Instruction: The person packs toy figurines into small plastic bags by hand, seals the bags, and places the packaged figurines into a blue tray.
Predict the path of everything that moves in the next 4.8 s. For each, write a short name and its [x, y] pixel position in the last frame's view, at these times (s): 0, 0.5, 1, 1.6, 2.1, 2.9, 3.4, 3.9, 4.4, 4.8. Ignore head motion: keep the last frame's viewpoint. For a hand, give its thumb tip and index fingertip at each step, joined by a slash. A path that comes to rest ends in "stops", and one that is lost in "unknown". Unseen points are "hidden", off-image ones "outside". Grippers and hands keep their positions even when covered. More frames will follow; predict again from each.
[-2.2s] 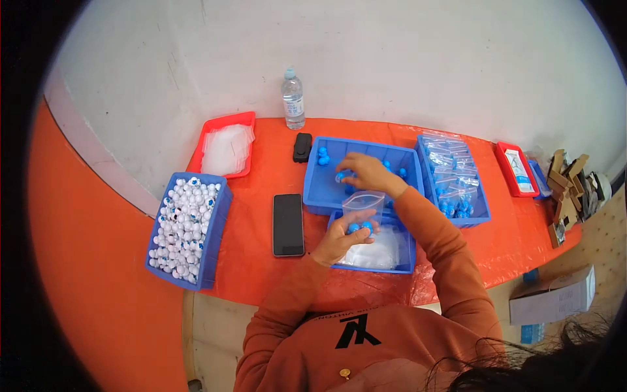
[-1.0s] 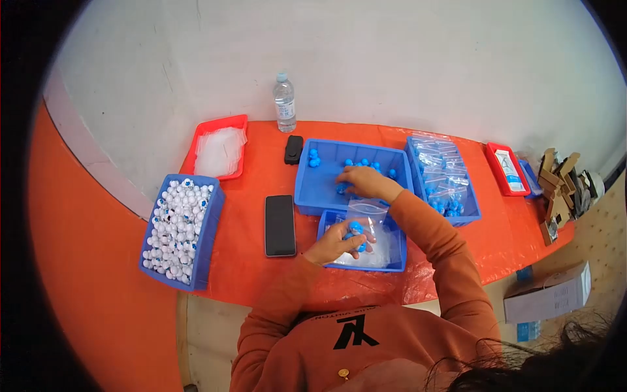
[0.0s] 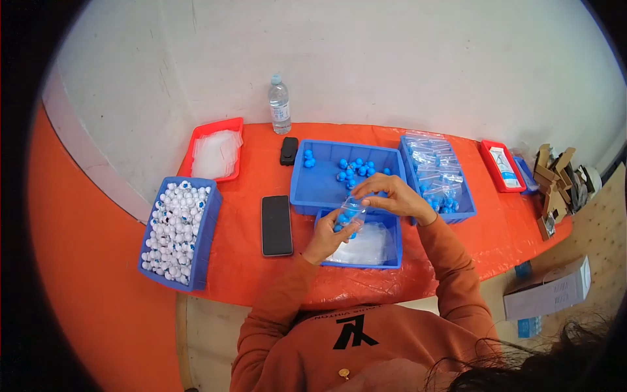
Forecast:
clear zip bag of blue figurines: [349, 216] [352, 213] [350, 212] [352, 206] [345, 210] [366, 214] [406, 214] [399, 221] [399, 225] [439, 203]
left hand: [357, 225]/[354, 212] [342, 222]/[345, 208] [350, 231]/[349, 211] [345, 226]/[341, 203] [343, 228]/[339, 207] [341, 211]/[339, 208] [372, 213]/[369, 210] [377, 218]/[376, 214] [387, 220]/[384, 216] [376, 221]/[376, 220]
right hand: [363, 207]/[362, 199] [363, 200]/[361, 196] [357, 197]/[354, 194] [361, 191]/[358, 188] [359, 196]/[357, 193] [357, 205]/[359, 203] [407, 202]/[408, 201] [401, 215]/[400, 214] [396, 220]/[397, 218] [449, 190]/[449, 188]

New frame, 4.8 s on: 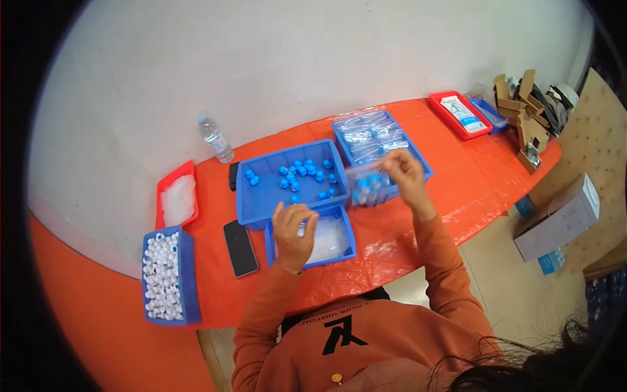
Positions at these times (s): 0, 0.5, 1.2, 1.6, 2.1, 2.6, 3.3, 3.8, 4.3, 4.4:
clear zip bag of blue figurines: [368, 183] [388, 169] [384, 175] [392, 174] stops
clear zip bag with red seal: hidden hidden hidden hidden [319, 240] [314, 217] [318, 228] [332, 215] [317, 234] [318, 234]
left hand: [319, 219]/[317, 218] [306, 239]/[303, 238] [293, 240]/[291, 237] [247, 317]/[289, 323] [206, 361]/[257, 378] [228, 352]/[280, 353] [298, 225]/[299, 215] [320, 232]/[325, 229] [310, 229]/[308, 222] [312, 230]/[308, 223]
right hand: [384, 164]/[384, 162] [408, 149]/[407, 150] [396, 172]/[395, 170] [325, 246]/[319, 241] [324, 234]/[318, 231] [325, 221]/[323, 220] [325, 221]/[325, 220] [340, 203]/[337, 195] [324, 224]/[321, 222] [323, 226]/[321, 226]

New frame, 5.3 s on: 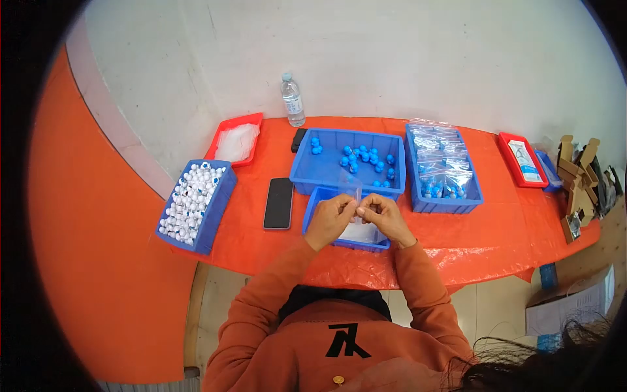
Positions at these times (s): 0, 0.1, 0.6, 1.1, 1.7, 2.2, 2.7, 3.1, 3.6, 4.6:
clear zip bag with red seal: [353, 194] [353, 195] [356, 205] [345, 211] [350, 202] [350, 210] [352, 197] [345, 205] stops
handful of blue toy figurines: [316, 146] [316, 146] [316, 146] [316, 146] [316, 146] [316, 146] [316, 146] [316, 146] [316, 146] [341, 171]
left hand: [356, 210]/[353, 210] [353, 210]/[350, 210] [343, 201]/[338, 202] [329, 198]/[322, 199] [348, 204]/[349, 201] [361, 220]/[371, 194] [355, 219]/[367, 200] [350, 224]/[363, 194] [355, 221]/[364, 202] [354, 221]/[363, 201]
right hand: [359, 211]/[362, 214] [360, 210]/[362, 213] [370, 204]/[367, 203] [358, 226]/[351, 221] [362, 197]/[361, 210] [358, 213]/[360, 216] [359, 189]/[362, 196] [354, 204]/[351, 205] [336, 151]/[335, 144] [350, 180]/[346, 171]

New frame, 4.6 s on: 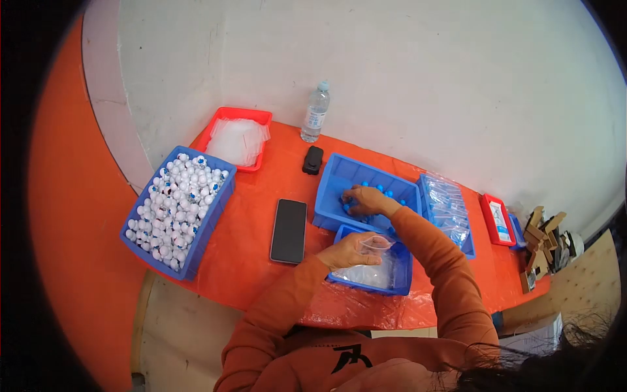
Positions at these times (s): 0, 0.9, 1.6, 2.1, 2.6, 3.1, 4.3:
clear zip bag with red seal: [373, 247] [362, 240] [362, 240] [363, 242] [363, 242] [359, 238] [367, 246]
handful of blue toy figurines: [350, 203] [400, 214] [399, 217] [401, 218] [401, 218] [376, 228] [371, 243]
left hand: [379, 265]/[386, 245] [372, 253]/[373, 233] [371, 252]/[372, 233] [372, 254]/[372, 235] [371, 253]/[372, 235] [370, 250]/[371, 234] [373, 257]/[373, 243]
right hand: [352, 212]/[348, 202] [396, 217]/[393, 206] [391, 223]/[391, 213] [388, 224]/[385, 210] [387, 224]/[387, 211] [378, 227]/[373, 218] [372, 248]/[371, 237]

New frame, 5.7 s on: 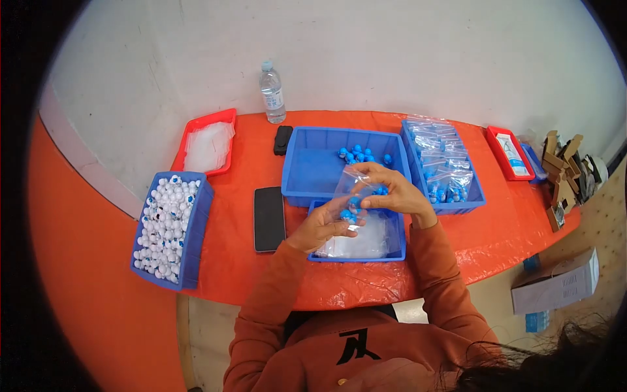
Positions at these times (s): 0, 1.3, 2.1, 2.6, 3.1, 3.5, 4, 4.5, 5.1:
clear zip bag with red seal: [352, 195] [353, 200] [327, 182] [337, 187] [333, 190] [324, 177] [327, 181] [335, 184] [334, 194]
handful of blue toy figurines: [349, 213] [341, 215] [324, 201] [333, 203] [331, 207] [319, 193] [320, 195] [326, 198] [326, 203]
blue and white toy figurine: hidden hidden hidden [358, 166] [339, 184] [334, 178] [338, 181] [345, 186] hidden
blue toy figurine: hidden hidden hidden hidden hidden [345, 188] [355, 183] [362, 165] [346, 186]
left hand: [350, 228]/[355, 196] [333, 200]/[351, 194] [314, 194]/[326, 177] [331, 205]/[331, 182] [332, 204]/[331, 180] [321, 199]/[319, 176] [325, 200]/[323, 178] [330, 201]/[327, 179] [335, 206]/[332, 183]
right hand: [361, 198]/[359, 192] [374, 214]/[363, 198] [359, 177]/[352, 173] [365, 166]/[363, 157] [350, 181]/[347, 178] [366, 157]/[364, 154] [357, 192]/[349, 183] [367, 170]/[365, 156] [352, 188]/[349, 180]

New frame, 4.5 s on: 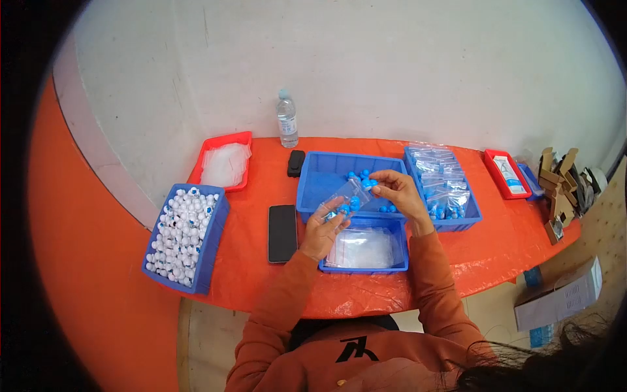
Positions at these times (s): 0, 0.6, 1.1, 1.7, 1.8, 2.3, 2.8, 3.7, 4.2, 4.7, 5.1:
clear zip bag with red seal: [345, 202] [344, 210] [354, 208] [353, 217] [353, 217] [347, 213] [349, 197] [358, 208] [373, 211] [374, 219] [373, 218]
handful of blue toy figurines: [336, 214] [336, 219] [347, 226] [354, 233] [353, 232] [348, 231] [354, 216] [359, 223] [362, 229] stops
blue toy figurine: [369, 183] [356, 201] [356, 200] hidden hidden hidden hidden hidden hidden hidden hidden
left hand: [340, 217]/[338, 197] [344, 222]/[341, 201] [338, 215]/[346, 199] [352, 236]/[359, 211] [352, 241]/[357, 212] [346, 225]/[353, 210] [347, 214]/[351, 195] [355, 223]/[357, 202] [358, 223]/[362, 207] [369, 231]/[372, 216] [368, 230]/[369, 212]
right hand: [374, 189]/[372, 177] [360, 204]/[358, 197] [368, 200]/[366, 195] [364, 206]/[361, 203] [362, 208]/[360, 204] [363, 201]/[362, 199] [377, 181]/[377, 174] [375, 192]/[378, 184] [391, 204]/[386, 200] [382, 217]/[377, 212] [382, 215]/[378, 211]

